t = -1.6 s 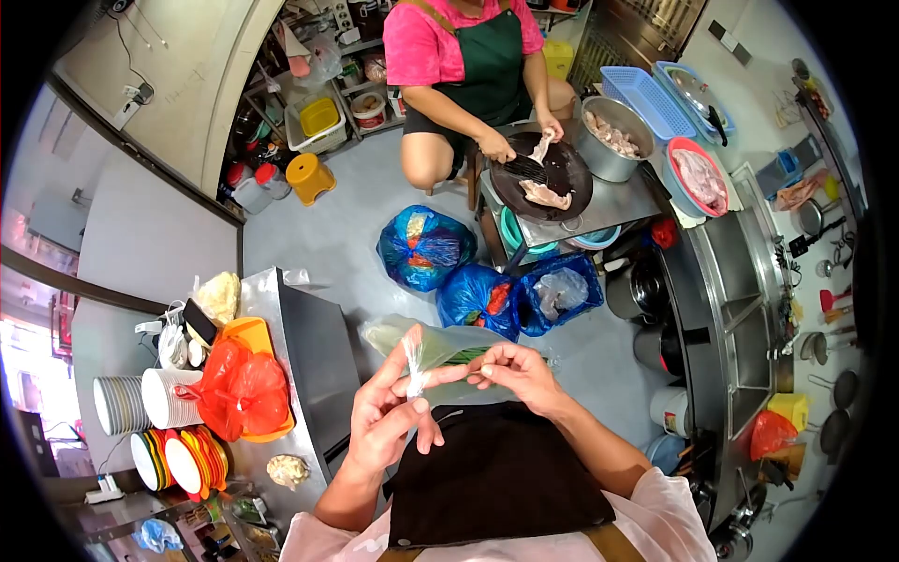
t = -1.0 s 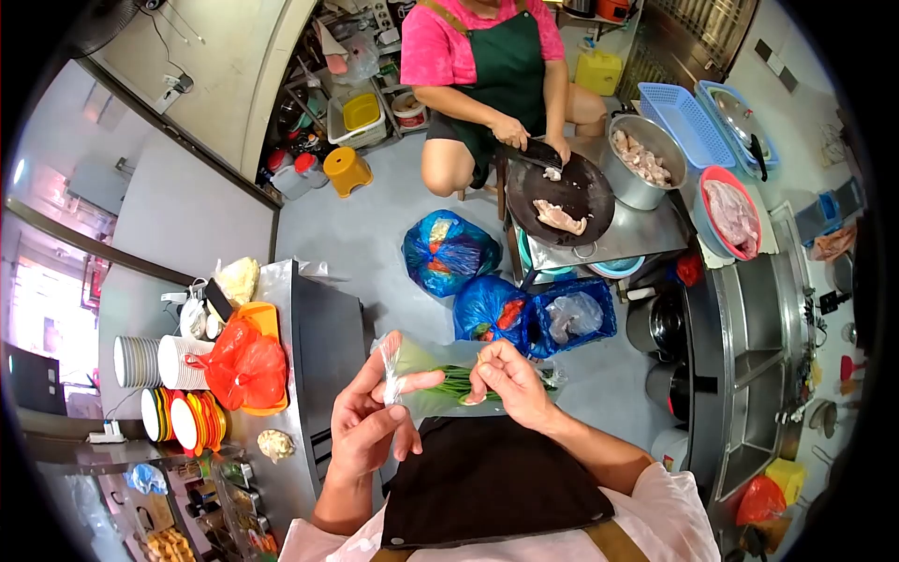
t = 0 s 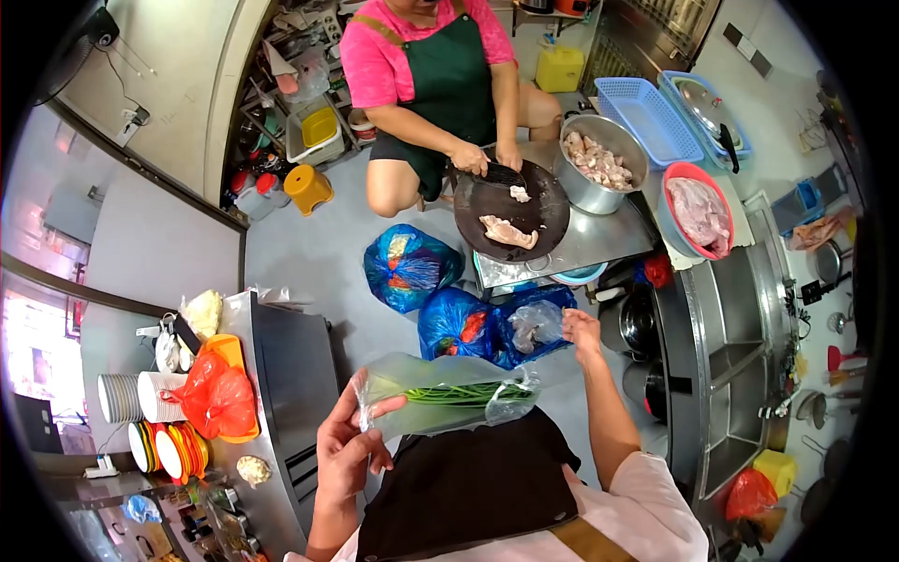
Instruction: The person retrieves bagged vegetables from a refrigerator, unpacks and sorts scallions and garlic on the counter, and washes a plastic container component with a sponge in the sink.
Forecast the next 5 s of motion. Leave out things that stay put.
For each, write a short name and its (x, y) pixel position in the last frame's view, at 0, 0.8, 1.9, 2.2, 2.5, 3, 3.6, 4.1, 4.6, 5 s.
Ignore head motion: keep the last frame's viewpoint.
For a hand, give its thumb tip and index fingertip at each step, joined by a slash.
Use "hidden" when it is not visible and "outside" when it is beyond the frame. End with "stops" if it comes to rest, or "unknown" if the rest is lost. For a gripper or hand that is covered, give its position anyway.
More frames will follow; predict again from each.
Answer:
large clear plastic bag: (442, 389) (417, 390) (434, 385) (445, 386) (445, 385) (441, 393) (445, 407) (448, 409) (435, 416) (432, 412)
bunch of scallions: (457, 395) (430, 391) (485, 400) (483, 394) (489, 393) (471, 404) (459, 426) (458, 429) (463, 422) (460, 416)
left hand: (375, 437)/(362, 373) (351, 434)/(334, 378) (386, 452)/(369, 377) (395, 451)/(381, 374) (393, 443)/(386, 371) (386, 450)/(372, 368) (390, 477)/(379, 395) (393, 479)/(385, 398) (375, 481)/(365, 402) (371, 479)/(361, 401)
right hand: (566, 313)/(564, 311) (577, 292)/(572, 291) (373, 424)/(356, 414) (376, 419)/(359, 405) (382, 417)/(364, 401) (408, 405)/(389, 385) (418, 403)/(406, 377) (403, 418)/(382, 395) (409, 424)/(384, 406) (418, 422)/(393, 407)

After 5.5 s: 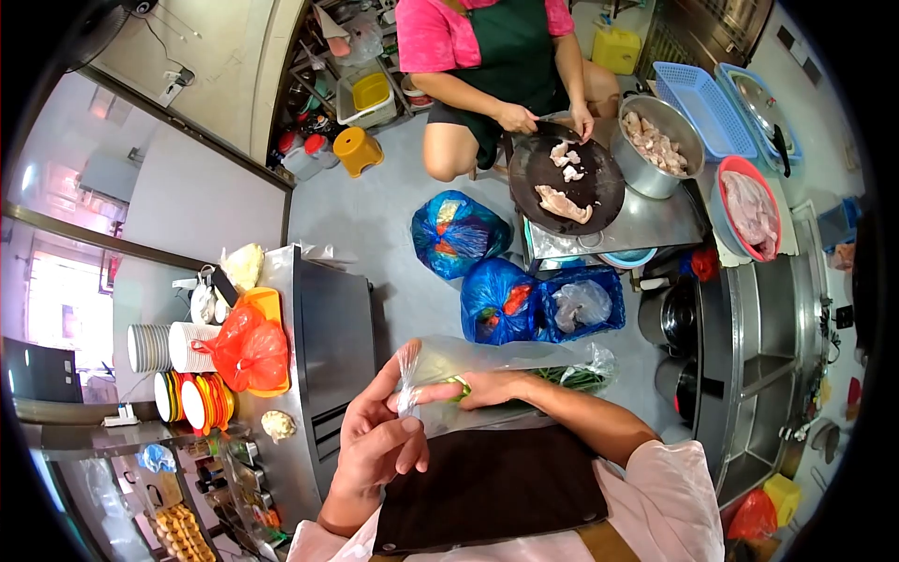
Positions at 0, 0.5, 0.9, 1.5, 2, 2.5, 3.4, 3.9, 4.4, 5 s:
large clear plastic bag: (478, 362) (464, 356) (453, 354) (435, 357) (432, 361) (434, 364) (435, 356) (431, 358) (423, 366) (423, 363)
bunch of scallions: (541, 377) (542, 362) (512, 357) (498, 363) (490, 350) (491, 355) (498, 342) (494, 356) (479, 374) (485, 355)
left hand: (410, 428)/(411, 347) (417, 413)/(420, 329) (428, 396)/(427, 313) (428, 396)/(429, 312) (412, 384)/(400, 306) (417, 386)/(411, 309) (437, 393)/(409, 315) (436, 389)/(415, 314) (419, 395)/(401, 323) (411, 400)/(393, 326)
right hand: (461, 408)/(445, 390) (475, 384)/(467, 352) (497, 382)/(487, 352) (504, 380)/(486, 357) (491, 362)/(484, 344) (482, 368)/(476, 360) (473, 352)/(473, 345) (478, 376)/(476, 361) (479, 400)/(471, 389) (468, 374)/(460, 354)

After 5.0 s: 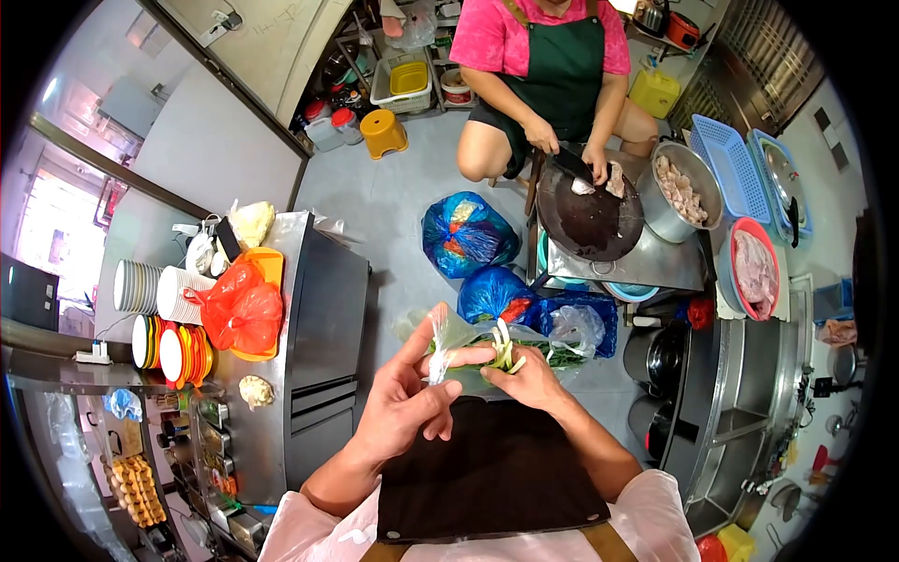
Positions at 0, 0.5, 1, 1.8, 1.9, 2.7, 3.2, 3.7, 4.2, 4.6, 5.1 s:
large clear plastic bag: (471, 351) (478, 346) (517, 351) (529, 352) (531, 355) (495, 353) (477, 343) (472, 335) (485, 335) (498, 350) (483, 357)
bunch of scallions: (506, 355) (513, 360) (524, 371) (528, 377) (529, 377) (503, 363) (513, 351) (506, 342) (521, 337) (531, 370) (481, 361)
left hand: (456, 387)/(442, 310) (454, 386)/(443, 308) (455, 394)/(446, 314) (466, 390)/(463, 309) (464, 393)/(461, 311) (429, 387)/(427, 312) (440, 380)/(439, 301) (435, 372)/(432, 293) (443, 376)/(438, 294) (425, 408)/(432, 323) (421, 381)/(419, 306)
right hand: (487, 372)/(481, 350) (484, 374)/(478, 362) (443, 358)/(443, 351) (442, 353)/(442, 346) (437, 360)/(435, 351) (463, 382)/(454, 369) (473, 362)/(470, 346) (470, 354)/(470, 348) (460, 356)/(452, 341) (449, 352)/(440, 342) (449, 380)/(444, 374)

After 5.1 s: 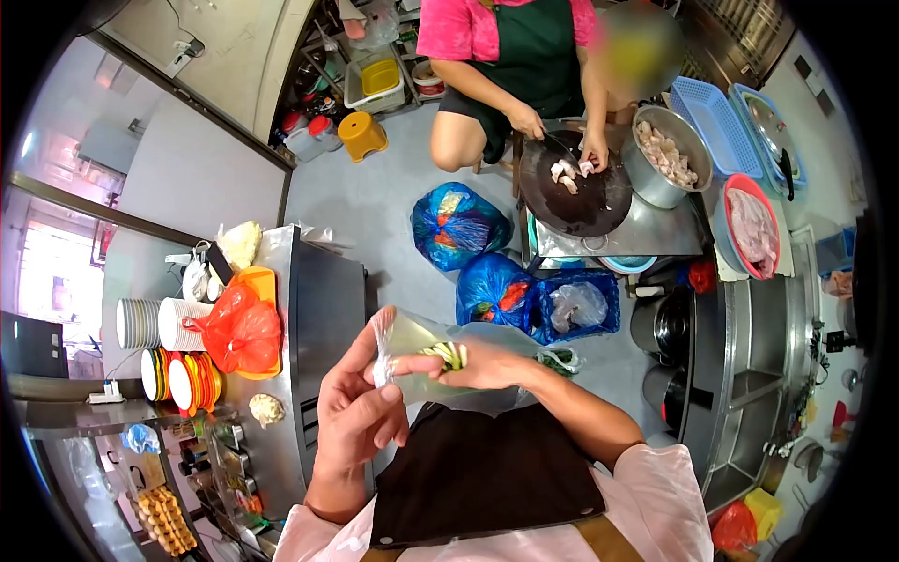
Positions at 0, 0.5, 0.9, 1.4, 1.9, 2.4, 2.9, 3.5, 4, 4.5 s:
large clear plastic bag: (457, 360) (451, 351) (482, 372) (527, 366) (583, 342) (592, 307) (578, 286) (576, 272) (574, 283) (568, 278)
bunch of scallions: (471, 357) (515, 331) (531, 350) (554, 351) (572, 329) (571, 303) (577, 270) (571, 260) (563, 265) (560, 269)
left hand: (394, 391)/(387, 314) (403, 382)/(389, 303) (431, 387)/(420, 314) (476, 389)/(467, 316) (537, 360)/(524, 293) (561, 315)/(538, 266) (553, 261)/(541, 230) (568, 258)/(559, 240) (558, 274)/(545, 257) (557, 271)/(544, 253)
right hand: (440, 380)/(435, 374) (552, 278)/(541, 272) (531, 308)/(538, 288) (545, 367)/(545, 344) (582, 307)/(574, 325) (579, 268)/(572, 285) (594, 226)/(578, 241) (569, 222)/(576, 233) (548, 233)/(554, 242) (550, 230)/(555, 241)

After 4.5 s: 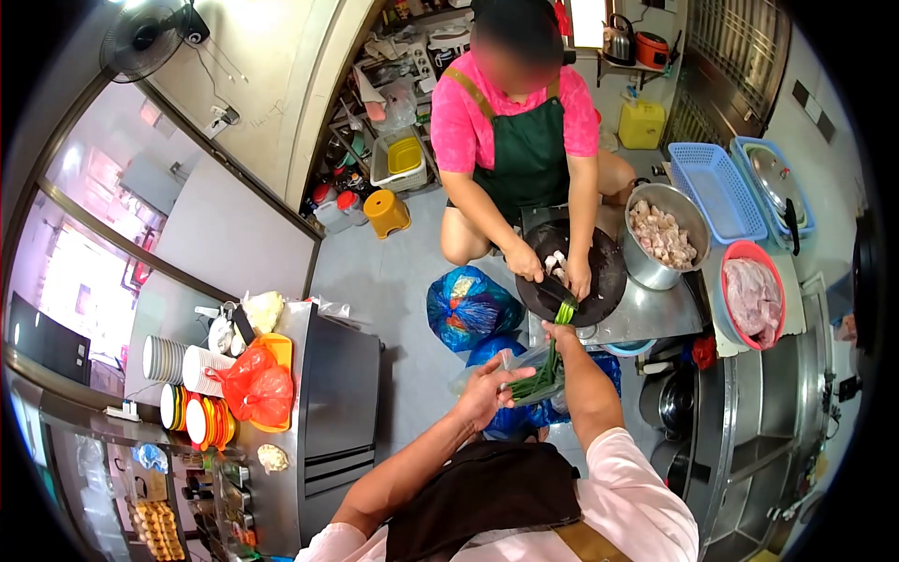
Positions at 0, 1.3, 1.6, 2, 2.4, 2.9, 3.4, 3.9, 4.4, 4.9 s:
large clear plastic bag: (528, 379) (556, 384) (565, 422) (537, 429) (518, 437) (430, 475) (381, 497) (394, 493) (402, 507) (483, 491)
bunch of scallions: (551, 358) (527, 400) (557, 425) (521, 437) (521, 438) (430, 479) (383, 497) (399, 501) (392, 513) hidden
left hand: (514, 375)/(510, 354) (499, 397)/(495, 354) (513, 431)/(521, 380) (481, 441)/(487, 398) (449, 453)/(452, 408) (349, 489)/(349, 451) (340, 498)/(340, 476) (397, 522)/(404, 492) (418, 539)/(428, 505) (461, 515)/(459, 500)
right hand: (542, 321)/(547, 331) (519, 411)/(530, 400) (488, 437)/(479, 408) (530, 456)/(527, 436) (611, 407)/(611, 402) (519, 461)/(527, 424) (434, 490)/(437, 464) (409, 513)/(417, 501) (427, 519)/(432, 516) (454, 527)/(455, 520)

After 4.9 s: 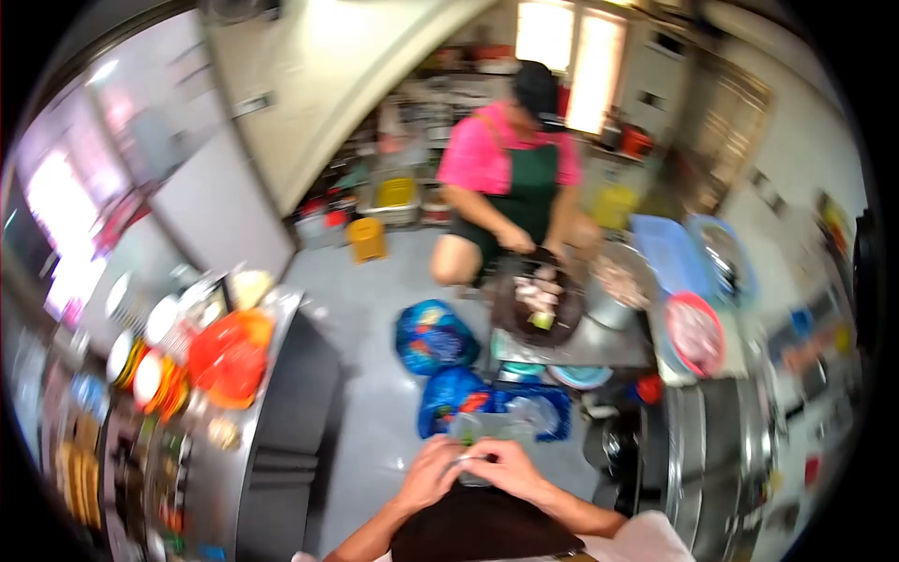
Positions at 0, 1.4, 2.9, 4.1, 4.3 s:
large clear plastic bag: (489, 433) (296, 518) (189, 470) (182, 459) (182, 459)
bunch of scallions: hidden (294, 534) (189, 475) (184, 462) (184, 462)
left hand: (461, 466)/(461, 449) (305, 521)/(302, 513) (176, 484)/(179, 482) (207, 437)/(203, 426) (210, 439)/(208, 434)
right hand: (465, 464)/(463, 462) (317, 520)/(310, 509) (166, 424)/(167, 423) (216, 428)/(219, 428) (215, 429)/(217, 431)

